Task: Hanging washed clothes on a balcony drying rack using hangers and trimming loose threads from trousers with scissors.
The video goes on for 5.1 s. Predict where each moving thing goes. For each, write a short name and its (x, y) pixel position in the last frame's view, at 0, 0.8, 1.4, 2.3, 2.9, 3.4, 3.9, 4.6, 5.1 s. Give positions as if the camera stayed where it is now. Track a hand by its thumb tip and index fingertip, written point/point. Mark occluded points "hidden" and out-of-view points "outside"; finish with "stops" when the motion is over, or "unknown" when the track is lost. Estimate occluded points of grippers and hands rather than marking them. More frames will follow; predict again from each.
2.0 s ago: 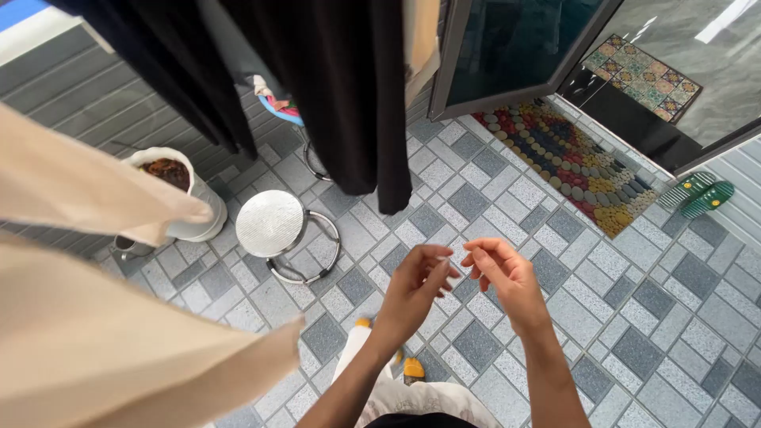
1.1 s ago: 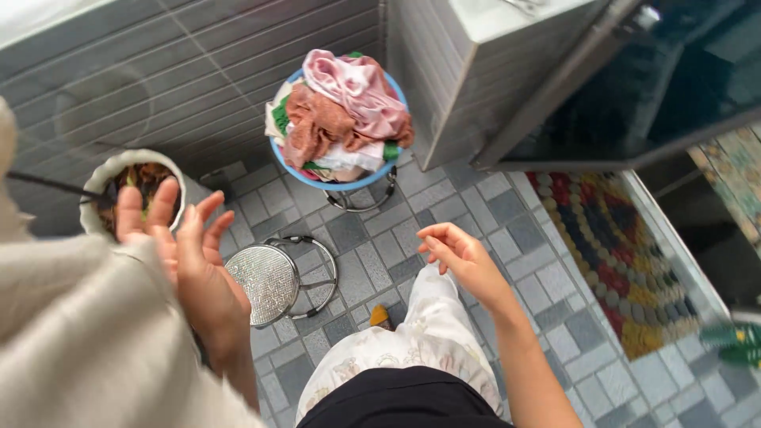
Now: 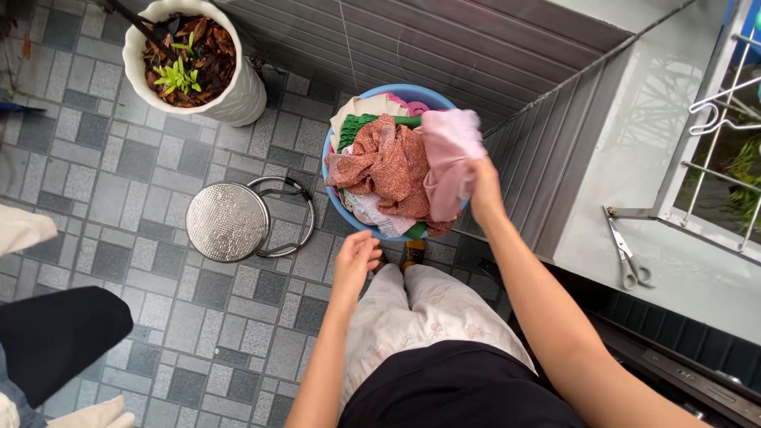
pink lace camisole: (452, 155) (559, 201) (616, 261) (584, 136) (621, 186) (675, 152) (657, 164) (609, 200) (556, 264)
left hand: (369, 241)/(371, 233) (521, 242)/(528, 210) (404, 192)/(412, 183) (320, 109)/(350, 111) (587, 60)/(604, 3) (606, 52)/(623, 14) (578, 65)/(600, 43) (600, 108)/(595, 54) (553, 182)/(544, 110)
right hand: (472, 161)/(467, 158) (651, 187)/(627, 188) outside outside (642, 85)/(624, 77) outside outside outside (726, 53)/(683, 89)

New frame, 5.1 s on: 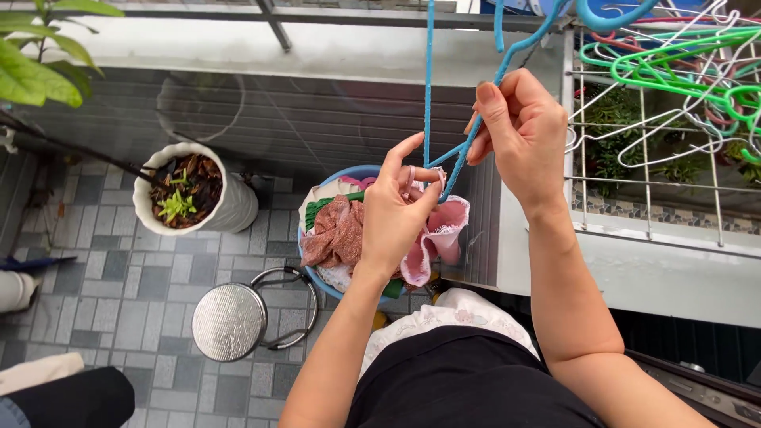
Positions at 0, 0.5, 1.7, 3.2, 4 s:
pink lace camisole: (438, 232) (412, 233) (357, 246) (300, 317) outside
blue plastic hanger: (482, 77) (450, 99) (362, 127) (221, 326) outside
left hand: (439, 183)/(422, 139) (405, 198)/(392, 161) (252, 233)/(266, 241) (112, 327)/(111, 342) outside
right hand: (486, 87)/(485, 111) (471, 94)/(476, 117) (430, 92)/(433, 107) (316, 239)/(319, 245) outside

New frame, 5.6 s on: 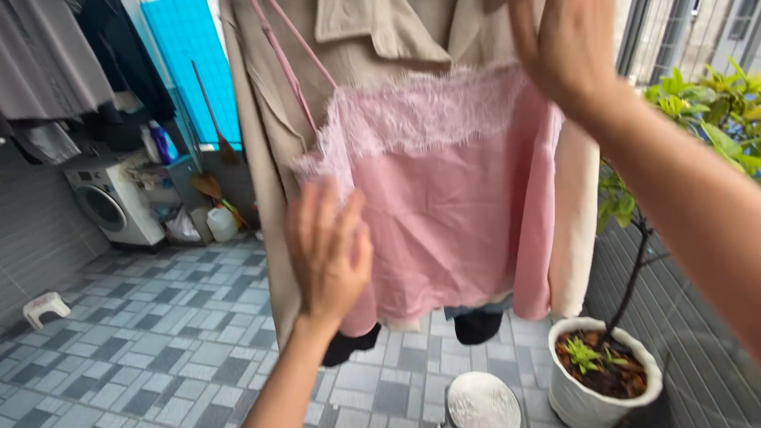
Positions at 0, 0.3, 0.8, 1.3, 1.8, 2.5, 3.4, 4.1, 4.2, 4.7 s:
pink lace camisole: (434, 202) (440, 185) (443, 185) (449, 210) (384, 249) stops
left hand: (359, 225)/(349, 191) (390, 301)/(382, 273) (341, 205)/(318, 193) (331, 239)/(324, 243) (411, 354)/(415, 367) outside outside outside outside outside

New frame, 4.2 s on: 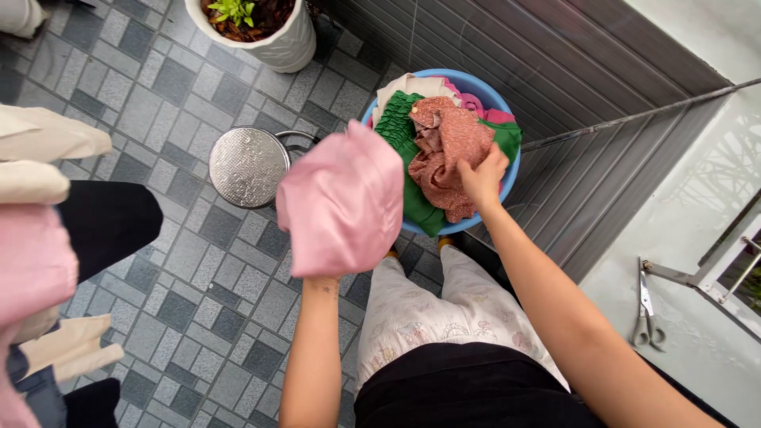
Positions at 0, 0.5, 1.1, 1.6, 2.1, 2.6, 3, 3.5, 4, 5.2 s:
pink lace-trimmed shorts: (342, 200) (401, 183) (479, 148) (504, 214) (544, 183) (534, 156) (531, 184) (537, 180) (535, 181) (475, 110)
rust patterned garment: (452, 155) (512, 220) stops
left hand: (343, 211)/(352, 192) (383, 193)/(378, 171) (349, 141)/(414, 115) (554, 154)/(564, 172) (617, 128)/(644, 132) (608, 145)/(622, 135) (603, 122)/(614, 130) (644, 124)/(644, 132) (622, 123)/(624, 134) outside
right hand: (455, 162)/(486, 143) (456, 183)/(445, 168) (578, 192)/(582, 161) (594, 260)/(582, 232) outside outside outside outside outside outside

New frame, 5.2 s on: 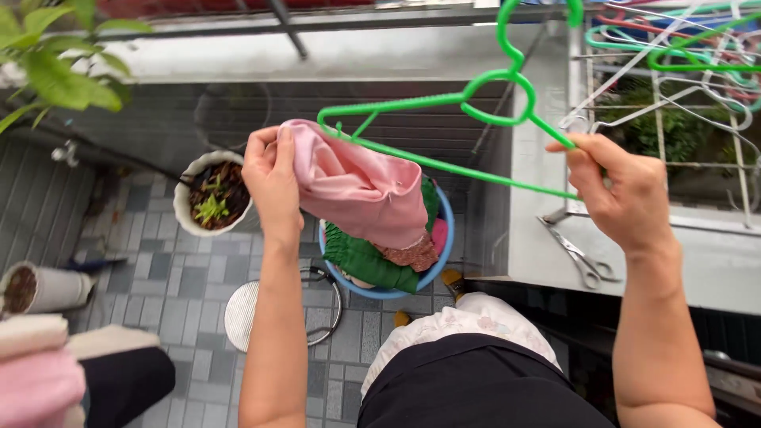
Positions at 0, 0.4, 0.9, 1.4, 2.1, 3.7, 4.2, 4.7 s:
pink lace-trimmed shorts: (360, 190) (328, 189) (285, 198) (328, 245) (308, 247) hidden (64, 380) (64, 380)
green plastic hanger: (476, 125) (378, 160) (378, 163) (307, 217) (185, 151) hidden hidden hidden
rust patterned garment: (410, 253) (410, 253) (410, 253) (410, 253) (410, 253) (410, 253) (410, 253) (410, 218)
left hand: (284, 130)/(290, 131) (331, 145)/(331, 130) (194, 147)/(196, 136) (224, 237)/(222, 228) (135, 239)/(148, 242) outside (175, 380)/(192, 335) (359, 250)/(360, 250)
right hand: (570, 149)/(556, 141) (444, 182)/(432, 177) (390, 280)/(361, 260) (416, 192)/(397, 182) (355, 167)/(366, 161) unknown

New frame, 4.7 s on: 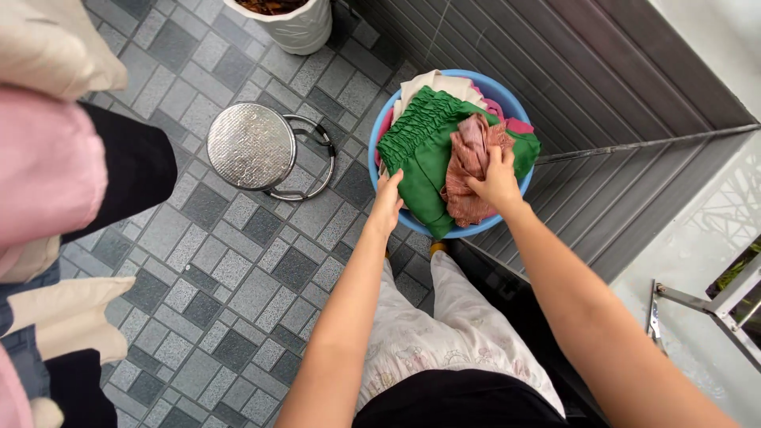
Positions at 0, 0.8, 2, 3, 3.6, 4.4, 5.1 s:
rust patterned garment: (476, 169) (491, 183) hidden (623, 201) stops
green shorts: (422, 155) (332, 195) (393, 192) (427, 51) (483, 143) (490, 138) (471, 85)
left hand: (399, 170)/(394, 167) (287, 198)/(288, 158) (360, 137)/(342, 111) outside (715, 136)/outside outside outside
right hand: (467, 180)/(491, 146) (525, 165)/(528, 158) (502, 185)/(488, 150) outside outside outside outside

